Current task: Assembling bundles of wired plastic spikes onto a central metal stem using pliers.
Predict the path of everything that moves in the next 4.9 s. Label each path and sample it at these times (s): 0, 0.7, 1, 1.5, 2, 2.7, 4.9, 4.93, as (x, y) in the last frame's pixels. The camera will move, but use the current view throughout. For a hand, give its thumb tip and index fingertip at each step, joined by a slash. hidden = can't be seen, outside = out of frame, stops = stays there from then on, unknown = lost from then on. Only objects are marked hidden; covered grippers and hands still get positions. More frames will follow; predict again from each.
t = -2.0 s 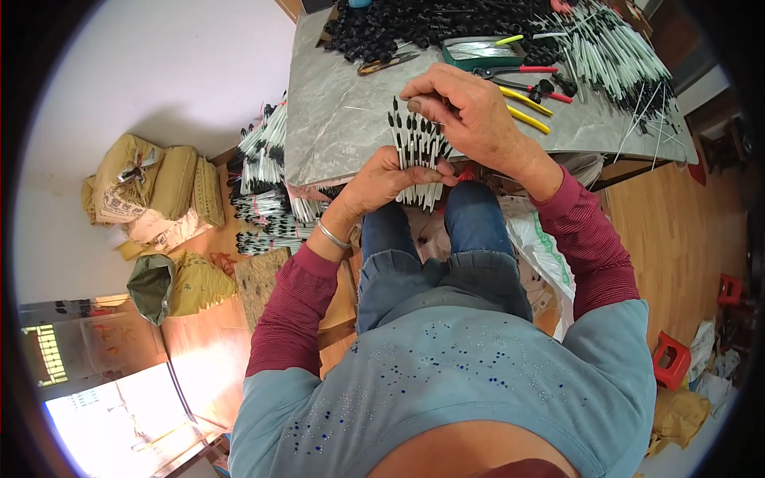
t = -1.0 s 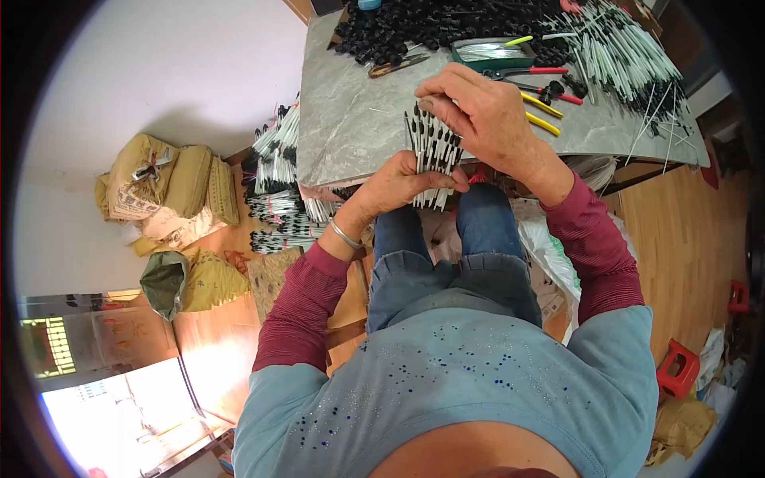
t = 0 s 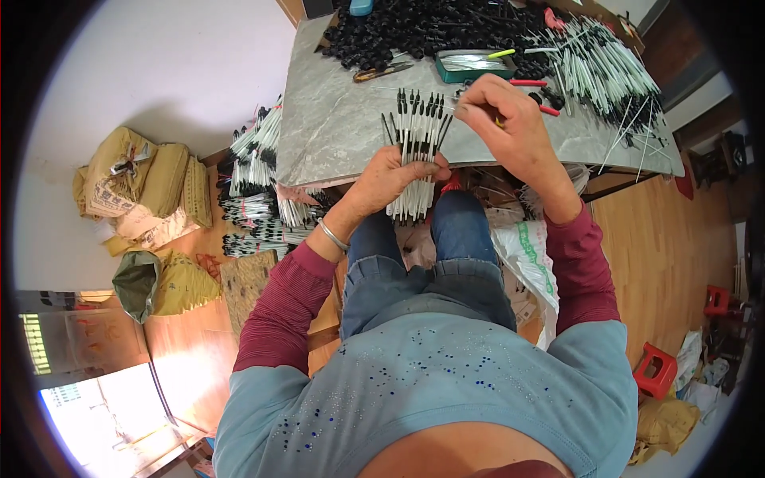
bundle of white spikes with black tips: (415, 155) (398, 176) (398, 177) (379, 179) (394, 184) (436, 186) (455, 221) (455, 221)
left hand: (442, 175)/(452, 171) (423, 193)/(433, 188) (421, 189)/(429, 187) (407, 198)/(403, 197) (402, 204)/(406, 189) (465, 225)/(466, 215) (470, 246)/(474, 237) (469, 247)/(474, 238)
right hand: (472, 117)/(472, 111) (385, 159)/(365, 130) (390, 137)/(374, 108) (370, 134)/(361, 103) (370, 144)/(358, 115) (491, 74)/(493, 72) (460, 151)/(455, 149) (458, 150)/(453, 148)

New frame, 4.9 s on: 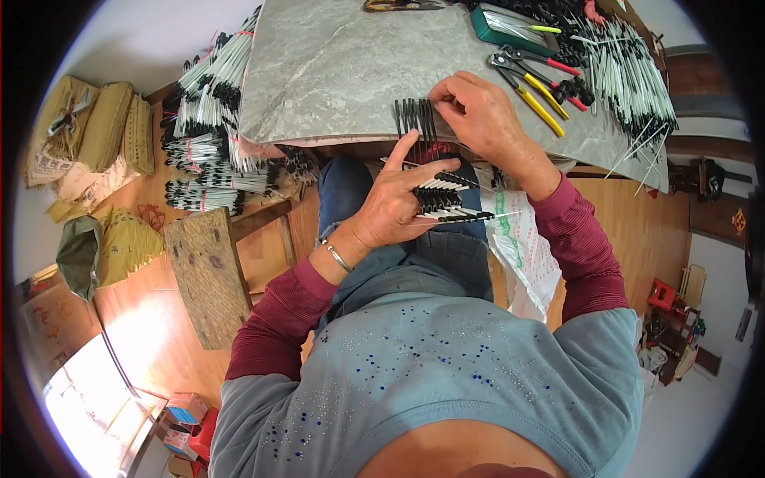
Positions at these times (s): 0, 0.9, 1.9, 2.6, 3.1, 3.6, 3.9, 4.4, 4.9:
bundle of white spikes with black tips: (440, 185) (431, 173) (418, 167) (426, 223) (415, 229) (406, 217) (403, 214) (403, 210) (415, 207)
thin metal wire: (454, 177) (446, 159) (461, 185) (432, 180) (424, 156) (418, 155) (415, 154) (410, 153) (424, 153)
thin metal wire: hidden (417, 94) hidden (437, 159) (433, 151) (421, 142) (414, 137) (411, 140) (426, 143)
left hand: (450, 216)/(459, 208) (449, 214)/(458, 206) (438, 214)/(443, 200) (448, 262)/(449, 247) (429, 236)/(436, 222) (339, 119)/(385, 125) (379, 100)/(421, 134) (431, 121)/(425, 124) (424, 7)/(431, 3)
right hand: (458, 107)/(451, 104) (445, 105)/(433, 98) (396, 125)/(403, 109) (411, 259)/(400, 251) (414, 200)/(424, 187) (405, 198)/(405, 189) (403, 199)/(402, 194) (400, 195)/(396, 188) (413, 194)/(408, 186)

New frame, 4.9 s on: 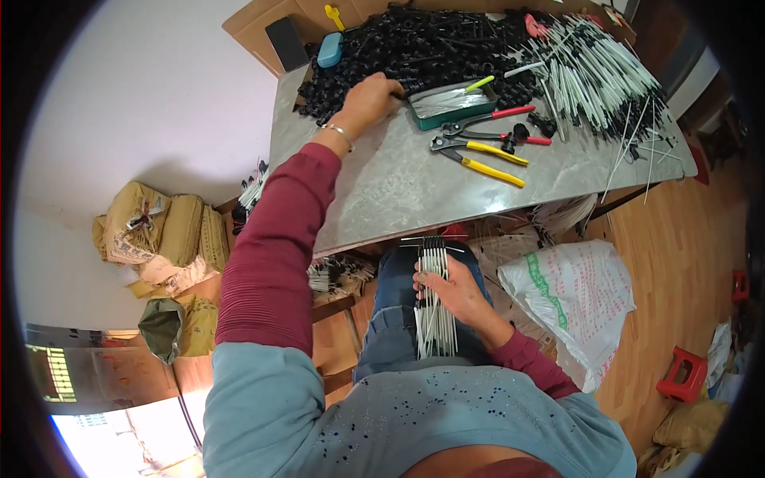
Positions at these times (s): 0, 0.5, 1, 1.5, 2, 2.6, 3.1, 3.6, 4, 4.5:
bundle of white spikes with black tips: (434, 296) (422, 304) (415, 308) (414, 308) (411, 308) (409, 310) (408, 308) (410, 306) (413, 309) (417, 307)
black plastic hub: (397, 96) (387, 230) (378, 246) (377, 246) (376, 246) (378, 248) (378, 249) (381, 247) (384, 249) (390, 251)
thin metal wire: (433, 246) (423, 250) (407, 257) (406, 256) (403, 256) (399, 259) (400, 259) (402, 257) (403, 258) (411, 257)
thin metal wire: (433, 237) (420, 239) (407, 243) (407, 243) (404, 243) (400, 247) (399, 247) (400, 244) (399, 246) (405, 247)
left hand: (401, 109)/(406, 102) (385, 230)/(403, 217) (374, 250)/(388, 232) (371, 245)/(387, 231) (371, 243)/(386, 231) (368, 254)/(382, 237) (386, 273)/(383, 243) (392, 269)/(383, 242) (391, 270)/(391, 246) (401, 278)/(398, 251)
right hand: (429, 286)/(426, 279) (416, 290)/(412, 283) (406, 293)/(404, 286) (405, 290)/(403, 287) (403, 291)/(402, 288) (402, 291)/(400, 287) (401, 293)/(401, 285) (403, 290)/(404, 286) (406, 282)/(407, 282) (410, 279)/(413, 281)

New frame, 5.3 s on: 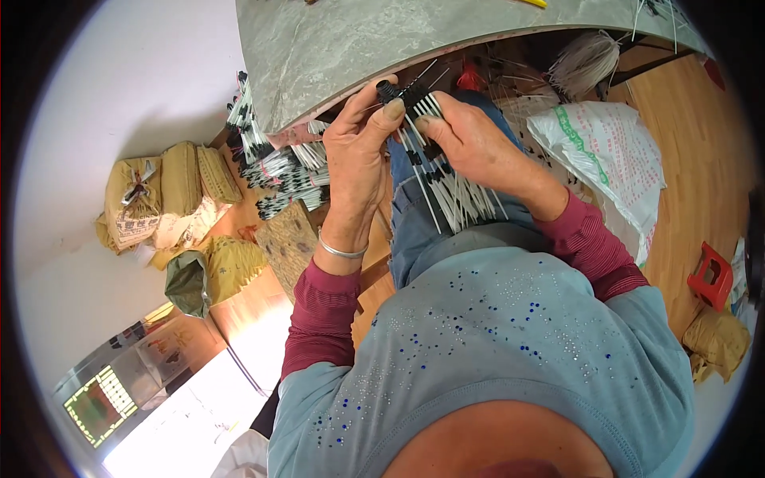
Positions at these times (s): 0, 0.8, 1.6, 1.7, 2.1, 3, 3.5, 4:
bundle of white spikes with black tips: (440, 165) (442, 168) (443, 182) (443, 183) (434, 202) (443, 176) (429, 174) (433, 169)
black plastic hub: (388, 94) (391, 103) (402, 124) (401, 124) (403, 152) (404, 106) (385, 97) (383, 99)
thin metal wire: (418, 98) (417, 106) (422, 121) (420, 122) (427, 138) (434, 110) hidden hidden
thin metal wire: (405, 90) (407, 95) (414, 113) (412, 113) (423, 133) (425, 99) (403, 90) (401, 91)
left hand: (407, 115)/(399, 89) (405, 127)/(406, 99) (408, 150)/(409, 114) (411, 160)/(411, 119) (403, 197)/(424, 135) (421, 133)/(412, 122) (407, 115)/(402, 118) (404, 117)/(400, 115)
right hand: (435, 127)/(446, 129) (434, 135)/(445, 138) (439, 156)/(448, 171) (438, 162)/(448, 178) (436, 189)/(436, 198) (433, 147)/(438, 158) (426, 131)/(438, 131) (432, 124)/(445, 123)

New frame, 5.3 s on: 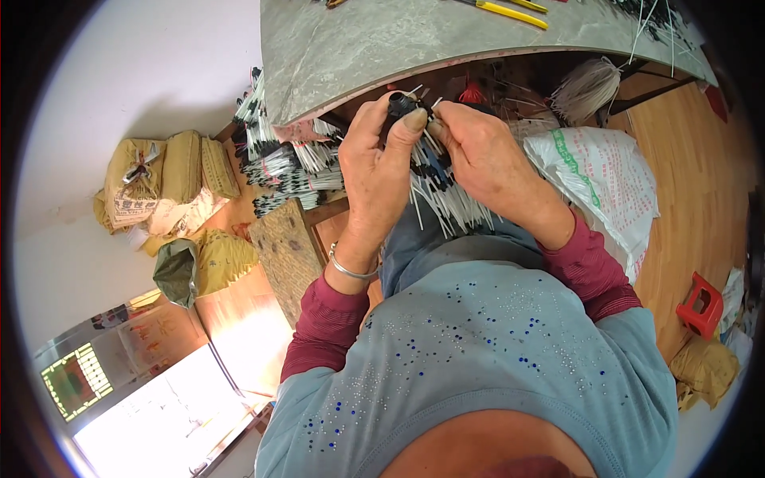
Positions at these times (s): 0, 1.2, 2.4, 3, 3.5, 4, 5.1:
bundle of white spikes with black tips: (440, 173) (415, 187) (415, 198) (413, 202) (413, 201) (419, 179) (415, 184)
yellow-handled pliers: (502, 8) (502, 8) (502, 8) (502, 8) (502, 8) (502, 8) (453, 83)
black plastic hub: (402, 106) (376, 119) (372, 136) (367, 148) (371, 144) (377, 123) (384, 125)
left hand: (431, 124)/(418, 117) (399, 123)/(409, 124) (413, 146)/(406, 140) (409, 157)/(406, 147) (410, 159)/(404, 148) (417, 142)/(408, 137) (424, 141)/(419, 132)
right hand: (453, 136)/(460, 137) (433, 163)/(421, 154) (425, 175)/(421, 167) (422, 170)/(421, 170) (430, 172)/(431, 169) (417, 127)/(414, 122) (500, 76)/(488, 73)

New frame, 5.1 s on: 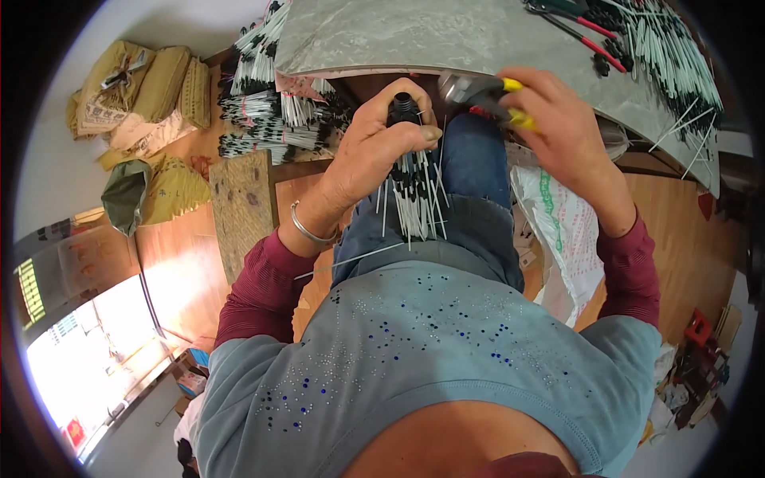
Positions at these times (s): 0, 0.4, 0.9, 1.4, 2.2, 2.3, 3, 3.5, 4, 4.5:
bundle of white spikes with black tips: (412, 179) (422, 184) (430, 175) (464, 185) (452, 160) (456, 157) (428, 169) (427, 182) (442, 165) (417, 166)
yellow-handled pliers: (493, 98) (492, 104) (498, 124) (717, 122) (480, 50) (484, 48) (529, 101) (528, 110) (543, 120) (507, 161)
black plastic hub: (404, 109) (419, 112) (427, 101) (463, 93) (443, 74) (449, 69) (434, 84) (439, 97) (460, 80) (435, 91)
thin metal wire: hidden hidden (444, 106) hidden hidden hidden (457, 90) hidden hidden hidden
left hand: (439, 141)/(436, 129) (454, 147)/(451, 133) (454, 140)/(455, 129) (473, 139)/(472, 130) (458, 113)/(469, 94) (466, 110)/(474, 91) (463, 117)/(460, 106) (466, 134)/(464, 118) (482, 125)/(480, 106) (479, 161)/(496, 126)
right hand: (539, 111)/(527, 102) (544, 120)/(527, 103) (517, 156)/(516, 137) (680, 98)/(676, 103) (468, 106)/(480, 95) (472, 102)/(486, 92) (566, 143)/(545, 108) (575, 154)/(551, 120) (562, 172)/(567, 149) (521, 227)/(503, 184)

